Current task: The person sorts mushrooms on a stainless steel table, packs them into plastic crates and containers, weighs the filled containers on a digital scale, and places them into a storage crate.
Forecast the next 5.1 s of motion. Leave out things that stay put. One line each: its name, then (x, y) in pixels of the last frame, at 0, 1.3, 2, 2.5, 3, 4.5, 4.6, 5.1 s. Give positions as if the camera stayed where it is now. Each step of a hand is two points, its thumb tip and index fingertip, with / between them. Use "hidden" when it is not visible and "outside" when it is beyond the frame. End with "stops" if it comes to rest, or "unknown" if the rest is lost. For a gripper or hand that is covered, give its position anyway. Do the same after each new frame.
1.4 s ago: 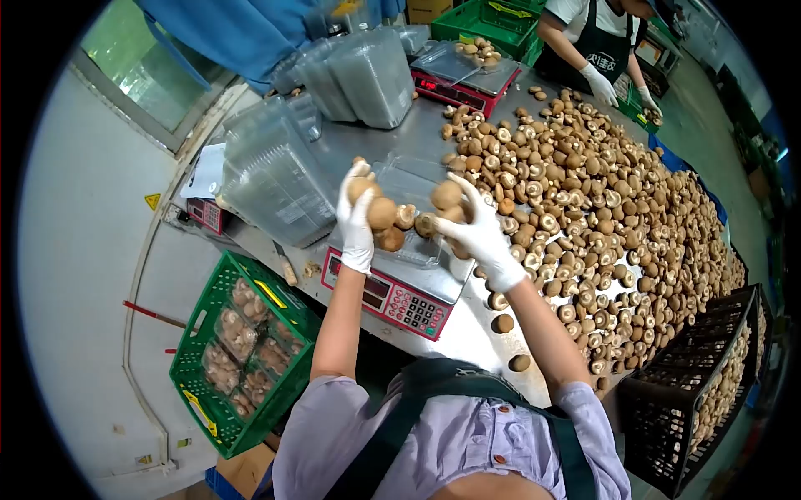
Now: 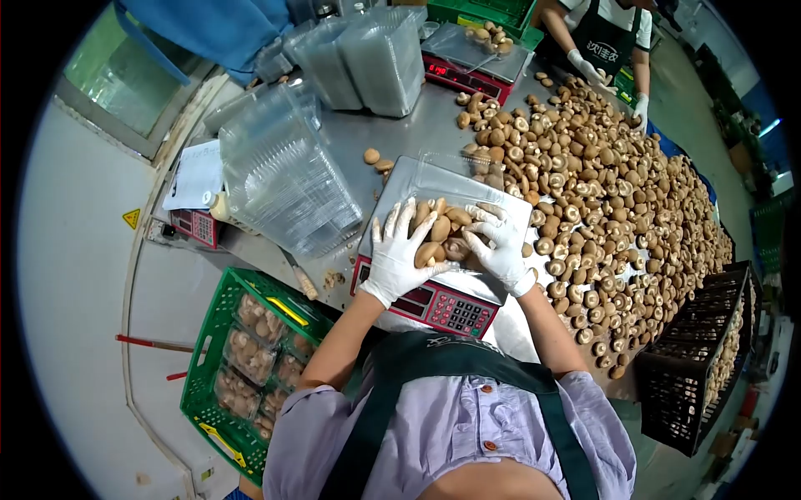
clear plastic clamshell container: (444, 227) (463, 234) (461, 232) (450, 338) (346, 331) hidden hidden hidden
left hand: (443, 265)/(431, 212) (423, 232)/(425, 223) (422, 269)/(419, 264) (409, 344)/(398, 335) (303, 398)/(297, 358) (469, 340)/(472, 334) (508, 328)/(513, 325) (581, 327)/(587, 311)
right hand: (466, 238)/(468, 229) (542, 199)/(521, 194) (511, 265)/(512, 261) (509, 313)/(510, 315) (389, 376)/(383, 358) (469, 360)/(466, 341) (514, 391)/(516, 370) (575, 397)/(586, 383)

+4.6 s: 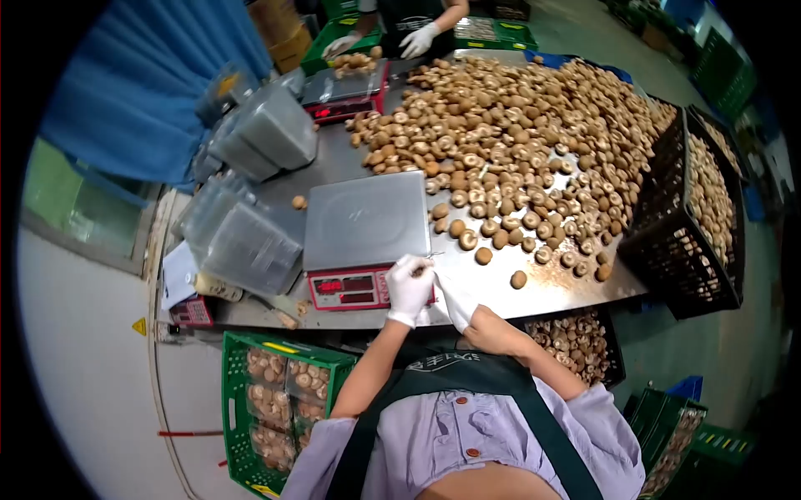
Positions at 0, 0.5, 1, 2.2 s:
left hand: (424, 267)/(427, 262) (505, 238)/(505, 223) (467, 268)/(467, 258) (393, 366)/(401, 356)
right hand: (453, 317)/(445, 296) (530, 299)/(535, 282) (469, 272)/(473, 274) (439, 356)/(437, 350)

